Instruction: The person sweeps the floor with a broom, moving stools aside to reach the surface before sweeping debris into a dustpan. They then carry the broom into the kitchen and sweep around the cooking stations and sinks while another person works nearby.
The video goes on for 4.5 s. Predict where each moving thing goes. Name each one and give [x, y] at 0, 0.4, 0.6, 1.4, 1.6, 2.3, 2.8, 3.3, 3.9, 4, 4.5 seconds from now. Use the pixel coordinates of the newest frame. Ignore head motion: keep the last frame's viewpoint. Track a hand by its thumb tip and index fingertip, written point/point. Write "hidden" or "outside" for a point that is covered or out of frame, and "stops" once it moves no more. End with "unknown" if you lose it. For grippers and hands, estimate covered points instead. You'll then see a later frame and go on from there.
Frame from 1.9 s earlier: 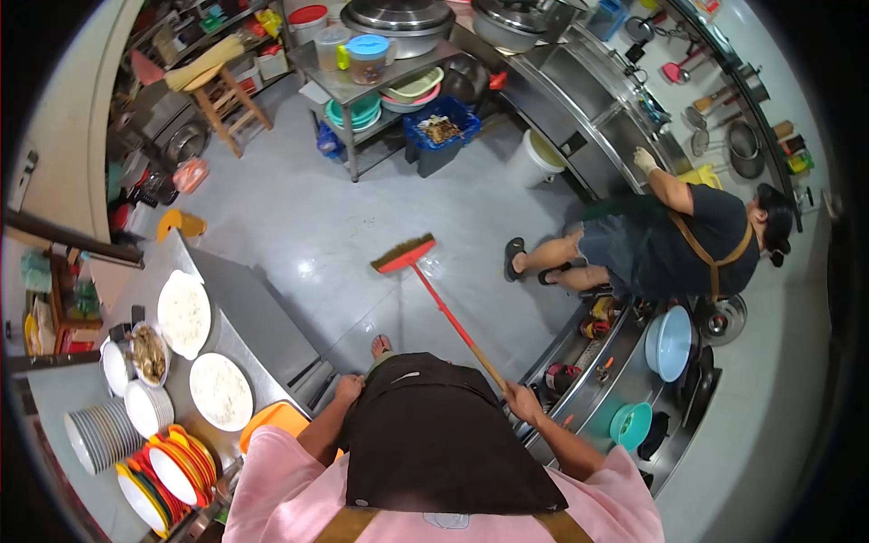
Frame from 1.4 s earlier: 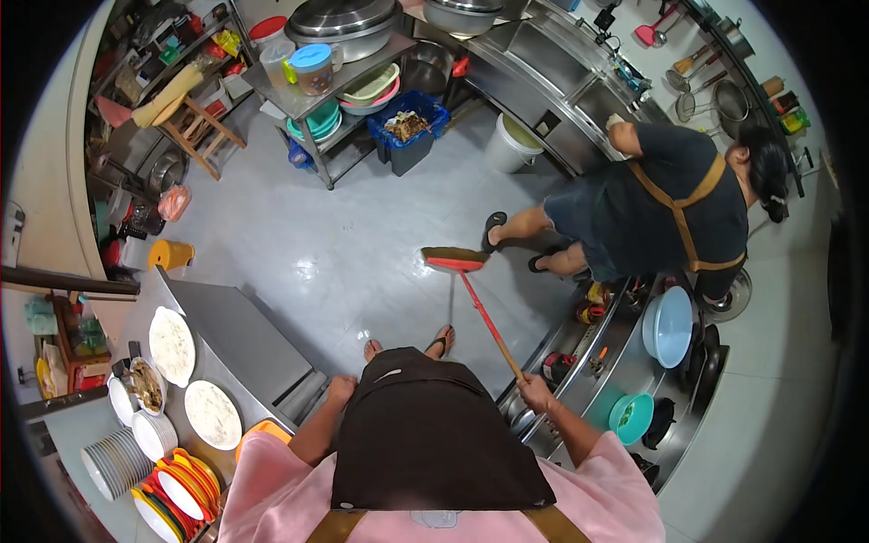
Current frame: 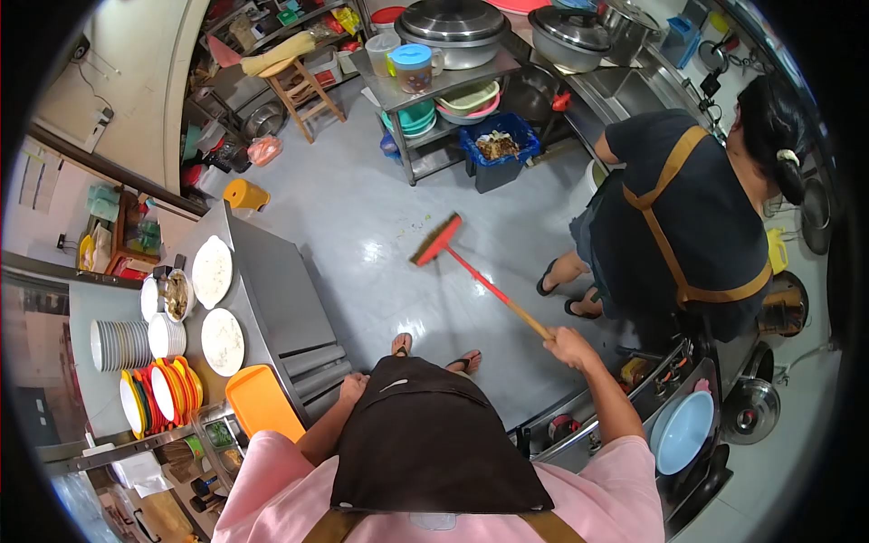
red broom with wooden handle: [482, 280] [443, 272] [435, 297] [482, 373] [522, 400] [643, 386] [665, 353] [655, 352] [625, 383] [629, 387] [616, 373]
left hand: [368, 375]/[366, 381] [367, 353]/[369, 360] [362, 356]/[363, 360] [362, 329]/[362, 335] [383, 318]/[381, 325] [463, 324]/[453, 328] [469, 294]/[461, 297] [515, 268]/[512, 273] [528, 284]/[521, 291] [526, 287]/[520, 294] [509, 286]/[504, 293]
right hand: [543, 341]/[543, 336] [506, 349]/[510, 344] [490, 370]/[493, 370] [447, 444]/[441, 450] [474, 443]/[466, 449] [607, 404]/[602, 405] [651, 357]/[645, 358] [626, 376]/[624, 377] [602, 438]/[599, 444] [610, 446]/[604, 451] [579, 415]/[574, 418]

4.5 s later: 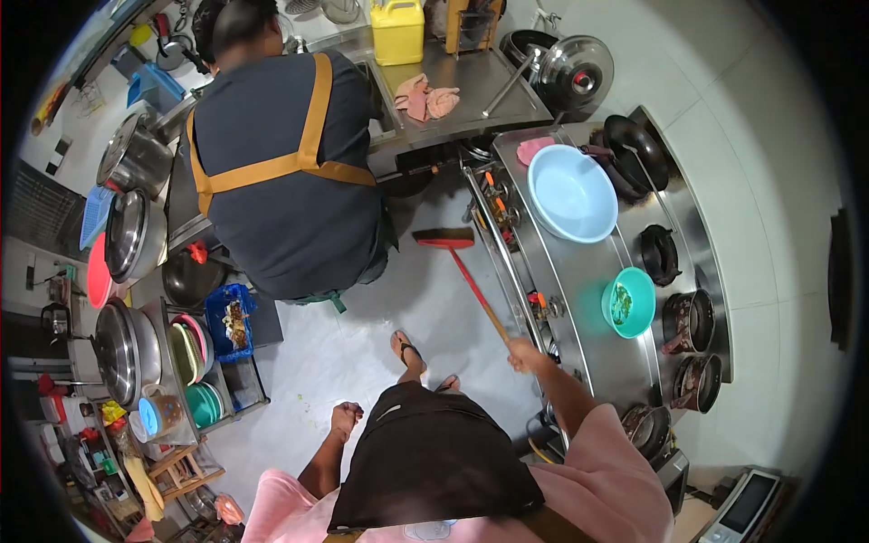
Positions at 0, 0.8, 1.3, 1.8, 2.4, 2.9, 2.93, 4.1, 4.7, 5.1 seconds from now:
red broom with wooden handle: [474, 288] [466, 293] [457, 279] [456, 201] [458, 210] [453, 227] [450, 225] [481, 337] [444, 277] [495, 370]
left hand: [355, 404]/[361, 409] [361, 391]/[367, 396] [369, 392]/[374, 398] [353, 418]/[360, 427] [348, 399]/[354, 401] [355, 373]/[361, 377] [356, 374]/[362, 377] [358, 383]/[362, 390] [351, 409]/[357, 414] [369, 425]/[374, 428]
right hand: [507, 343]/[508, 351] [498, 351]/[497, 358] [495, 348]/[496, 359] [457, 237]/[455, 245] [488, 250]/[492, 258] [514, 275]/[517, 284] [510, 276]/[513, 285] [532, 403]/[529, 413] [477, 339]/[478, 343] [547, 442]/[549, 445]

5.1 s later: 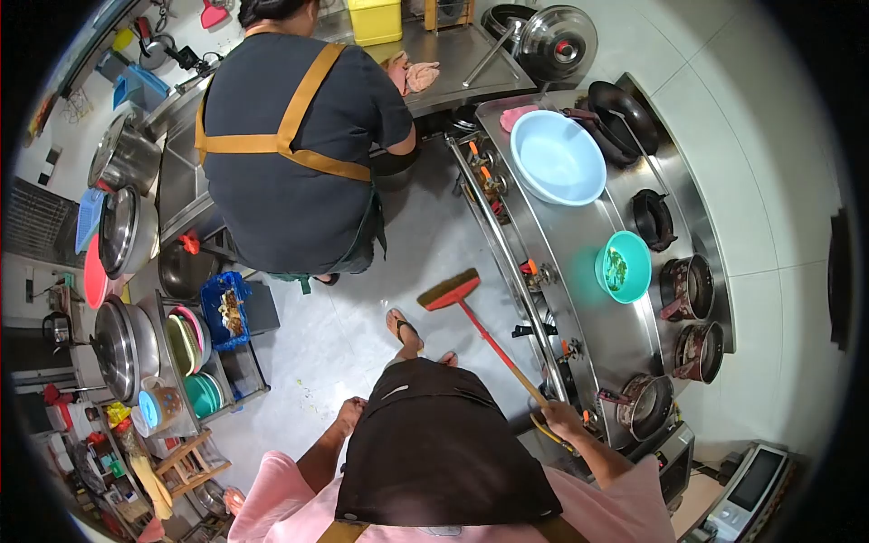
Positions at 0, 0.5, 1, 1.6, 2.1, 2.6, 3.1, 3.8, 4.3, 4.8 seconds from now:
red broom with wooden handle: [487, 338] [462, 266] [499, 328] [486, 326] [462, 280] [454, 277] [486, 281] [494, 276] [486, 250] [479, 239]
left hand: [362, 401]/[368, 404] [371, 442]/[377, 446] [378, 461]/[383, 464] [369, 399]/[366, 407] [416, 399]/[410, 393] [424, 356]/[424, 357] [509, 245]/[506, 245] [509, 247]/[509, 246] [498, 246]/[498, 241] [494, 237]/[491, 234]
right hand: [544, 412]/[547, 415] [483, 340]/[483, 339] [557, 394]/[559, 395] [546, 399]/[548, 399] [491, 393]/[497, 401] [478, 378]/[481, 383] [483, 362]/[485, 369] [474, 332]/[474, 334] [477, 281]/[478, 285] [471, 254]/[472, 259]

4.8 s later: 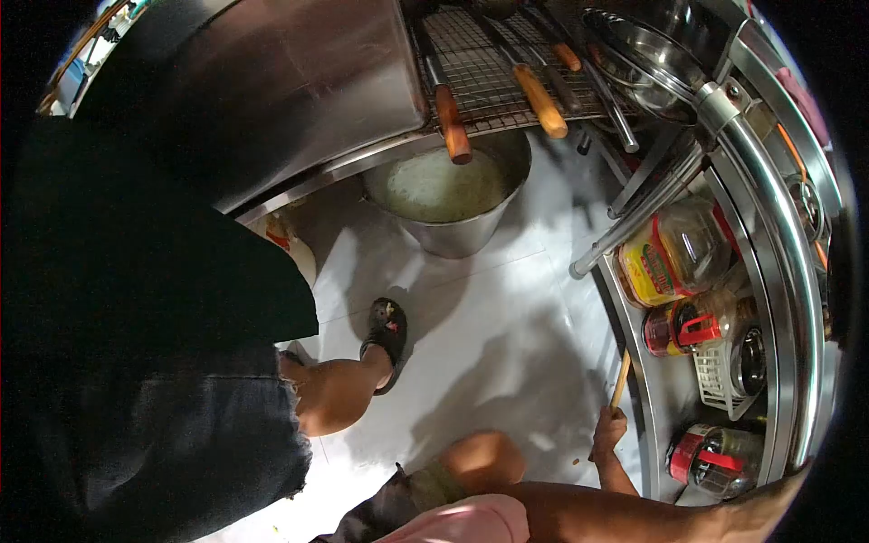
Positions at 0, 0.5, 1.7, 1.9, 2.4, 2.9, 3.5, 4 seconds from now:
red broom with wooden handle: [623, 373] [616, 335] [611, 318] [614, 327] [621, 373] [624, 412] [626, 435] [606, 451]
right hand: [606, 407]/[604, 414] [610, 341]/[607, 356] [608, 319]/[607, 326] [616, 322]/[625, 321] [616, 382]/[613, 394] [597, 452]/[593, 457] [584, 521]/[583, 519] outside

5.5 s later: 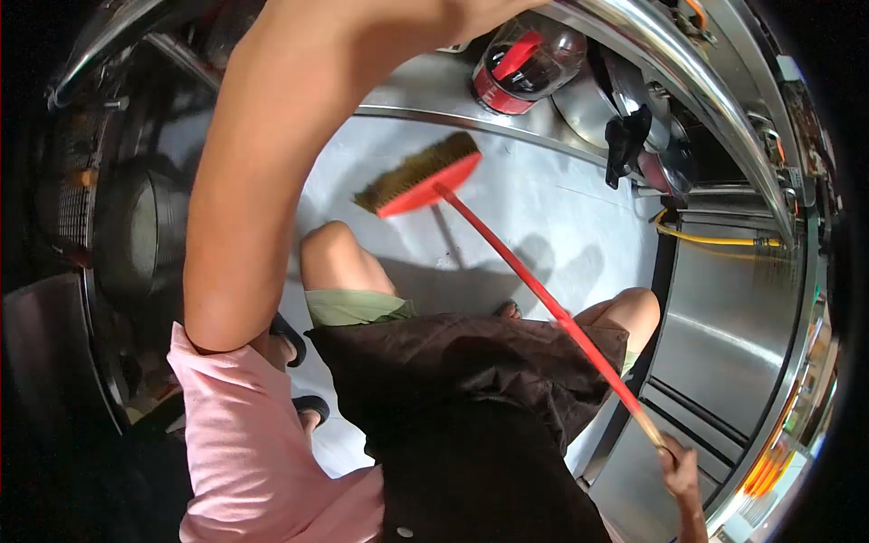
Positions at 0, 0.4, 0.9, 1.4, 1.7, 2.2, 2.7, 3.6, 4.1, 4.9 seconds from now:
red broom with wooden handle: hidden [479, 239] [594, 295] [694, 264] [753, 444] [703, 279] [803, 393] hidden [764, 354] [825, 305]

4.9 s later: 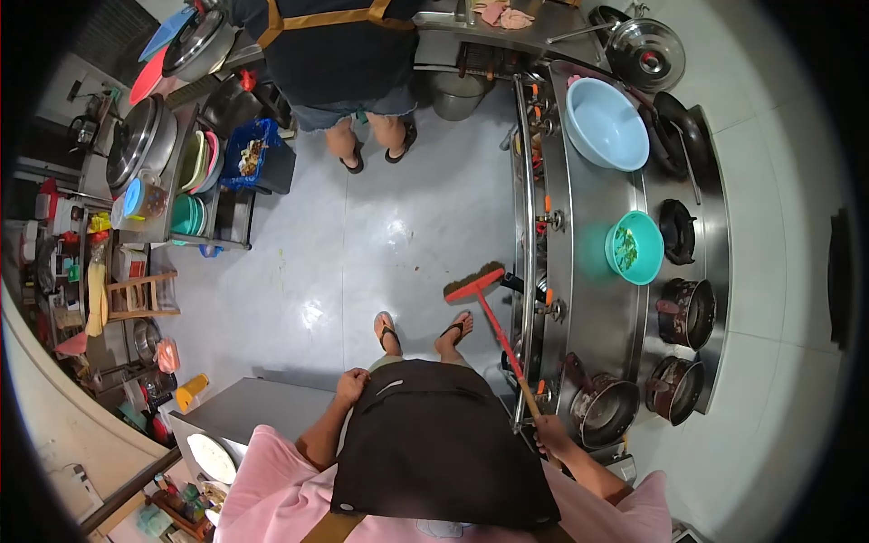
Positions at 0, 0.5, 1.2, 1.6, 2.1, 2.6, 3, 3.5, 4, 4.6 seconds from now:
red broom with wooden handle: [501, 337] [462, 307] [390, 275] [395, 247] [300, 260] [328, 285] [280, 263] [288, 202] [221, 229] [213, 236]
left hand: [364, 373]/[368, 376] [359, 381]/[363, 381] [372, 407]/[376, 405] [345, 393]/[350, 389] [350, 412]/[355, 411] [358, 389]/[363, 388] [343, 362]/[349, 359] [351, 363]/[355, 360] [312, 344]/[316, 341] [317, 360]/[322, 356]
right hand: [536, 415]/[533, 426] [525, 353]/[534, 364] [483, 289]/[492, 294] [486, 252]/[487, 249] [378, 231]/[385, 224] [399, 279]/[406, 278] [356, 240]/[364, 239] [339, 160]/[349, 156] [242, 160]/[247, 156] [221, 173]/[226, 169]

